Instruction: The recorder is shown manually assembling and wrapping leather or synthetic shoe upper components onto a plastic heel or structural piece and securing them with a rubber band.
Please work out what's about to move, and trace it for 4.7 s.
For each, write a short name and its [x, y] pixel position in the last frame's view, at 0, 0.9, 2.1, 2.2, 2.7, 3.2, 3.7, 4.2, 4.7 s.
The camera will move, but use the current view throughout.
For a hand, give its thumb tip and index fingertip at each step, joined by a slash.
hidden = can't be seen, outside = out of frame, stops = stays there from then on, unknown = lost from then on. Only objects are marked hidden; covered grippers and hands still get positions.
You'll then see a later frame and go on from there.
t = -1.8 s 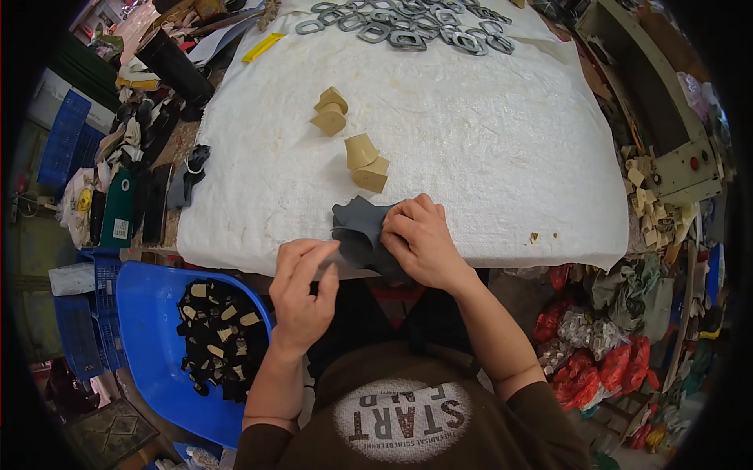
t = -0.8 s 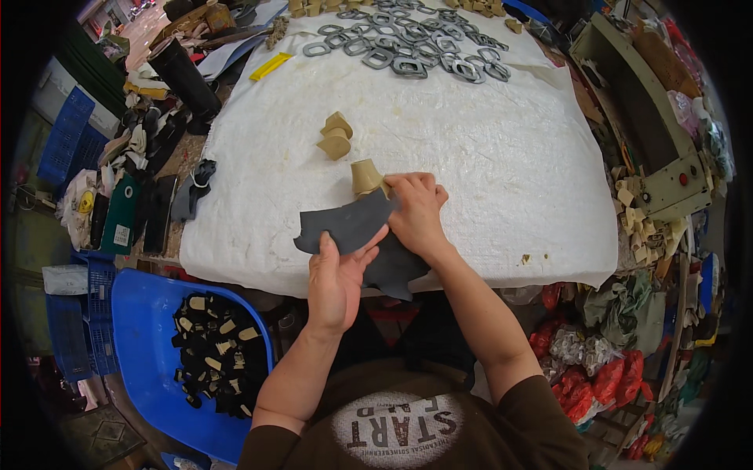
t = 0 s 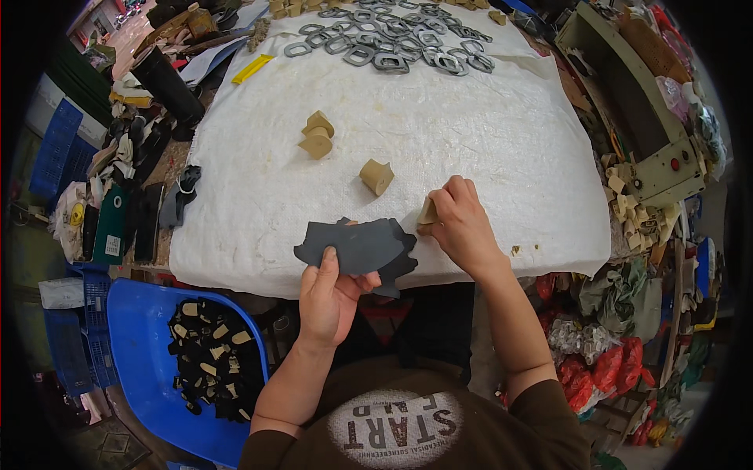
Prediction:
tan plastic shoe heel: [428, 214] [400, 311] [399, 294] [399, 295] [409, 294] [408, 314] [416, 306] [403, 312] [392, 302]
dark gray leather piece: [351, 246] [368, 285] [378, 292] [379, 293] [388, 295] [423, 315] [431, 307] [388, 319] [407, 290]
left hand: [328, 247]/[357, 229] [364, 293]/[389, 262] [364, 296]/[380, 268] [372, 298]/[381, 276] [376, 301]/[385, 266] [399, 311]/[417, 318] [405, 321]/[399, 310] [414, 326]/[406, 295] [397, 315]/[391, 267]
right hand: [437, 219]/[434, 201] [397, 334]/[415, 291] [402, 312]/[408, 285] [405, 313]/[408, 289] [407, 311]/[417, 280] [402, 338]/[408, 303] [407, 330]/[417, 294] [416, 331]/[409, 305] [411, 304]/[417, 278]

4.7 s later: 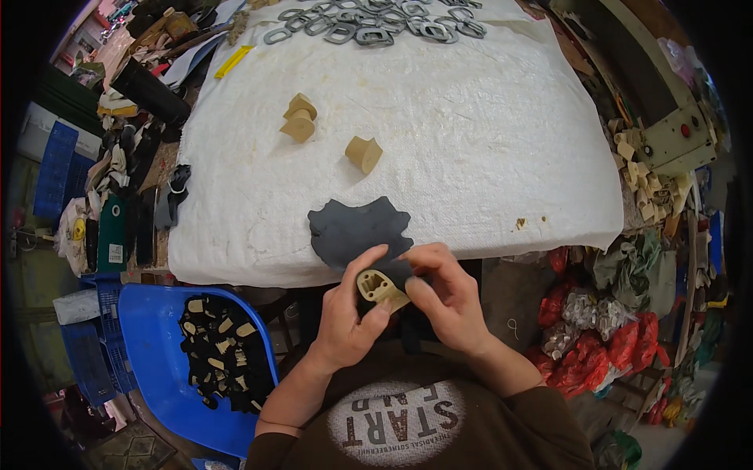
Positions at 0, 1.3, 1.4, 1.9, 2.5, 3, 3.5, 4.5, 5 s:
tan plastic shoe heel: [381, 288] [394, 295] [392, 293] [385, 292] [409, 297] [388, 297] [410, 310] [399, 264] [389, 291]
dark gray leather piece: [399, 274] [421, 287] [420, 285] [404, 282] [391, 295] [375, 288] [393, 307] [386, 257] [376, 280]
left hand: [388, 302]/[379, 250] [395, 298]/[400, 251] [391, 295]/[399, 251] [363, 266]/[406, 256] [382, 311]/[382, 241] [376, 293]/[386, 262] [412, 334]/[411, 278] [396, 298]/[362, 243] [381, 292]/[385, 255]
right hand: [402, 289]/[407, 260] [410, 318]/[394, 269] [403, 316]/[389, 272] [404, 309]/[393, 296] [398, 325]/[387, 277] [399, 307]/[367, 272] [401, 274]/[389, 288] [404, 273]/[398, 236] [405, 280]/[390, 255]

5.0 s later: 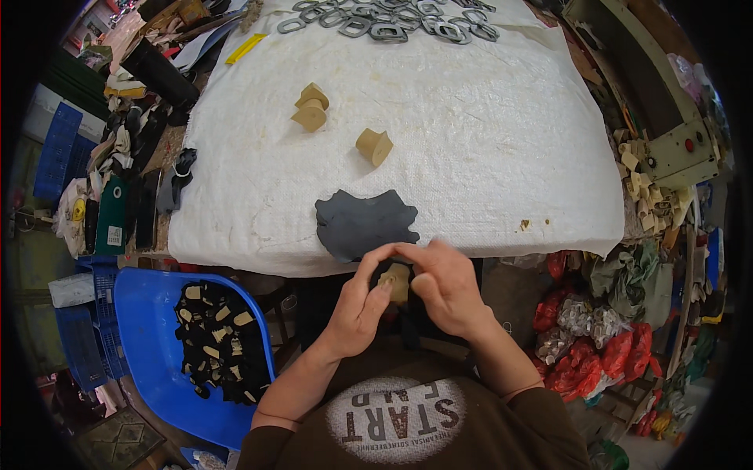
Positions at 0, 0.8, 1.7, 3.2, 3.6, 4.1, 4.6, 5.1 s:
tan plastic shoe heel: [394, 283] [393, 282] [195, 350] hidden hidden hidden hidden hidden
tan plastic shoe heel: [374, 147] [374, 147] [374, 147] [374, 147] [374, 147] [374, 147] [430, 166] [444, 190]
dark gray leather piece: [382, 271] [392, 264] [195, 350] hidden hidden hidden hidden hidden
dark gray leather piece: hidden hidden [355, 225] [384, 232] [399, 234] [336, 240] [339, 244] [348, 253]
left hand: [387, 284]/[392, 247] [376, 270]/[395, 250] [200, 345]/[180, 340] [390, 262]/[392, 260] [380, 266]/[394, 265] [324, 244]/[353, 229] [320, 248]/[344, 221] [325, 254]/[349, 225]
right hand: [411, 273]/[398, 246] [413, 269]/[379, 251] [367, 251]/[369, 226] [401, 248]/[414, 244] [410, 240]/[421, 235] [381, 140]/[395, 116] [424, 181]/[427, 142] [443, 210]/[452, 166]

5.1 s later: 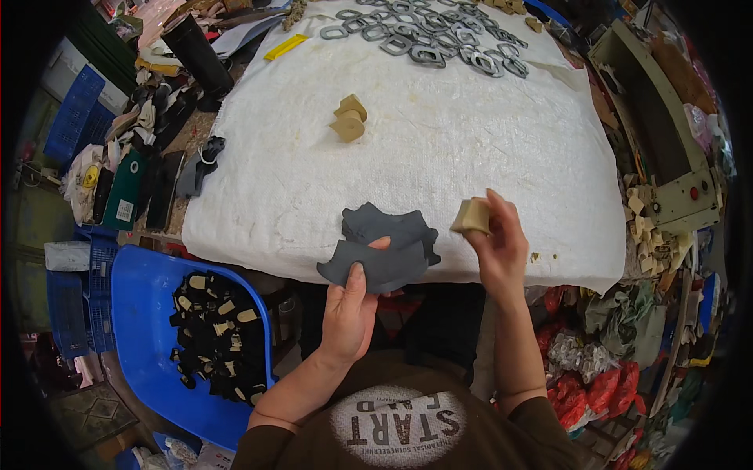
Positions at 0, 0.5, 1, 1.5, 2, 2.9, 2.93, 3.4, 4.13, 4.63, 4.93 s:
tan plastic shoe heel: [472, 217] [424, 297] [427, 298] [419, 286] [424, 281] [438, 289] [439, 290] [439, 292] [406, 292] [401, 277] [403, 280]
dark gray leather piece: [372, 264] [380, 273] [380, 284] [394, 283] [406, 303] [414, 289] [414, 288] [413, 290] [421, 280] [410, 284] [412, 277]
left hand: [352, 263]/[378, 238] [385, 277]/[414, 251] [386, 288]/[411, 255] [387, 284]/[403, 260] [416, 295]/[411, 251] [405, 300]/[405, 276] [410, 307]/[409, 288] [429, 327]/[413, 303] [410, 300]/[412, 262] [406, 286]/[403, 272] [397, 284]/[401, 253]
right hand: [466, 236]/[481, 195] [411, 317]/[437, 278] [412, 308]/[439, 271] [421, 308]/[421, 273] [425, 297]/[423, 278] [423, 309]/[434, 273] [423, 309]/[433, 272] [427, 313]/[432, 279] [434, 295]/[441, 271] [418, 304]/[419, 280] [426, 312]/[425, 279]

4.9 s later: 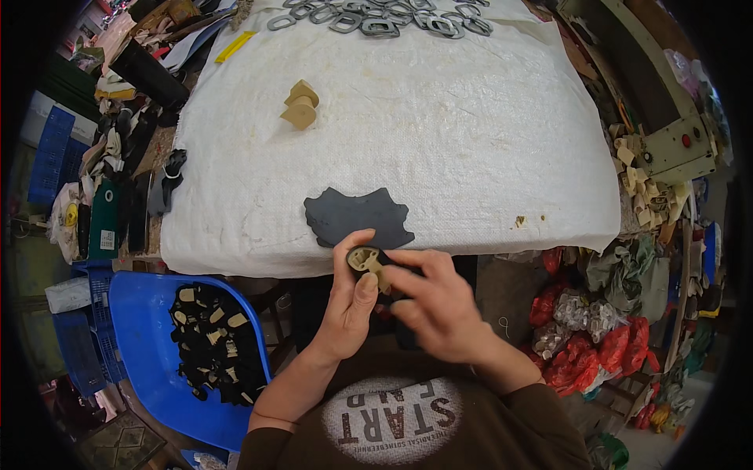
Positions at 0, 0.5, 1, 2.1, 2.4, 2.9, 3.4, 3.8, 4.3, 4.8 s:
tan plastic shoe heel: [367, 267] [389, 282] [384, 276] [387, 291] [402, 307] [389, 271] [394, 269] [391, 292] [389, 289] [357, 287]
dark gray leather piece: [384, 261] [418, 274] [394, 264] [376, 284] [385, 304] [370, 264] [379, 260] [380, 278] [378, 279] [354, 273]
left hand: [363, 271]/[369, 237] [390, 283]/[394, 242] [365, 257]/[405, 255] [376, 289]/[384, 260] [404, 332]/[410, 266] [383, 284]/[365, 228] [384, 282]/[379, 233] [385, 294]/[389, 245] [389, 292]/[398, 259] [341, 281]/[354, 258]
right hand: [403, 296]/[394, 261] [401, 301]/[381, 250] [393, 299]/[390, 283] [395, 297]/[373, 274] [391, 273]/[380, 284] [405, 283]/[391, 242] [407, 272]/[391, 233] [408, 265]/[399, 250] [387, 282]/[367, 272] [363, 289]/[350, 261]

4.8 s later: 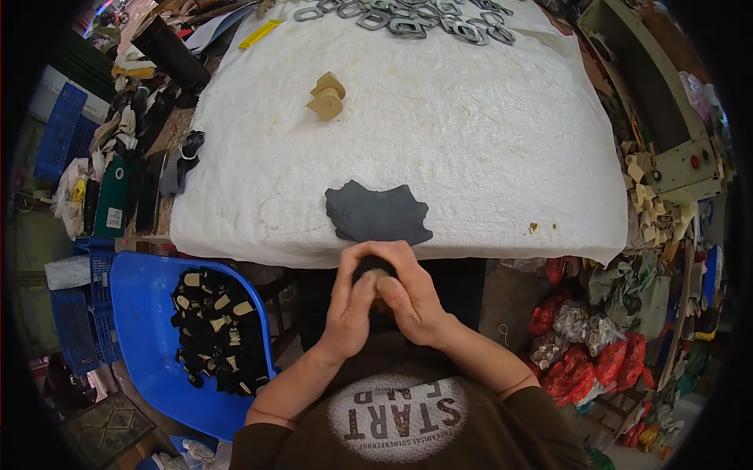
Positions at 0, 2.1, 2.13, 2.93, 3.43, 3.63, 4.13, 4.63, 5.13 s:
tan plastic shoe heel: [325, 106] [325, 106] [325, 106] [396, 153] [453, 132] [464, 157] [423, 274] [404, 288] [411, 283]
tan plastic shoe heel: [329, 85] [329, 85] [329, 85] [401, 134] [400, 149] stops
dark gray leather piece: [376, 214] [349, 215] [348, 215] [345, 153] [359, 133] [352, 145] [365, 239] [365, 253] [366, 269]
left hand: [359, 273]/[372, 251] [352, 224]/[365, 204] [353, 225]/[365, 204] [325, 165]/[357, 146] [347, 140]/[379, 135] [346, 149]/[376, 145] [353, 249]/[379, 212] unknown
right hand: [382, 282]/[371, 254] [345, 113]/[350, 76] [339, 109]/[344, 70] [406, 175]/[394, 138] [460, 131]/[462, 114] [470, 163]/[471, 137] [410, 305]/[433, 235] [395, 311]/[418, 262] [406, 304]/[428, 253]

